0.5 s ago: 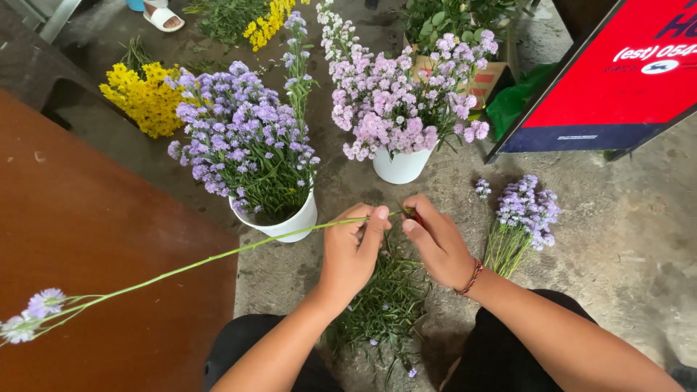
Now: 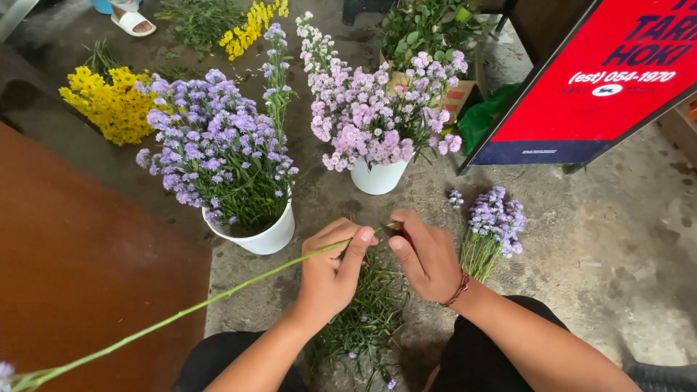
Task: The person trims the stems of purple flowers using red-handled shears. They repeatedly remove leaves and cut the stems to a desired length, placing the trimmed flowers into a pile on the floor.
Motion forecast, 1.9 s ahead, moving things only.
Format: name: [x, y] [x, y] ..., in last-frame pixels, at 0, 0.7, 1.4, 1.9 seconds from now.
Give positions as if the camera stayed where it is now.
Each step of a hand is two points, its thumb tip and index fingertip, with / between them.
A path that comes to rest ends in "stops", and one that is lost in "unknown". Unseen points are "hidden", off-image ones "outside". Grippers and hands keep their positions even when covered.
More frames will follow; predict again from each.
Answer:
long-stemmed purple flower: [196, 306] [165, 291] [420, 179] [549, 220]
red-handled cutter: [399, 228] [415, 262] [429, 290] [457, 328]
left hand: [365, 229]/[377, 244] [294, 208]/[316, 232] [410, 257]/[399, 258] [370, 260]/[370, 252]
right hand: [396, 242]/[387, 226] [394, 237]/[375, 233] [409, 268]/[407, 264] [480, 296]/[481, 290]

